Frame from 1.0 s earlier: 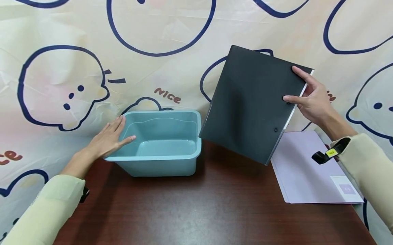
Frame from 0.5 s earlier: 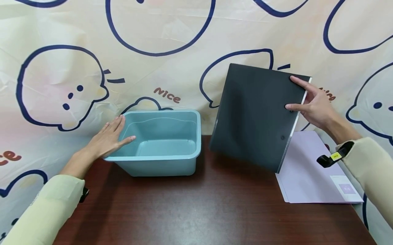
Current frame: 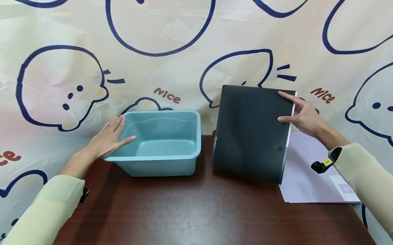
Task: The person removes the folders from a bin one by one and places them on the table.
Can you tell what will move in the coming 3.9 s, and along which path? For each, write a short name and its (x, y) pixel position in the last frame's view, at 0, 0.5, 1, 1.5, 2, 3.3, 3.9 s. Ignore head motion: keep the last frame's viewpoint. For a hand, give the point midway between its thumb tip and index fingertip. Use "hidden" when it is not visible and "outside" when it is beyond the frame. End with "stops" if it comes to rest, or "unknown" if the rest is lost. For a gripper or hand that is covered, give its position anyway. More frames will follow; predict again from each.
black folder: (253, 133) (247, 143) (244, 150) (242, 154) (240, 157) (240, 162) (240, 164)
right hand: (274, 107) (266, 116) (259, 121) (254, 126) (252, 130) (248, 137) (247, 139)

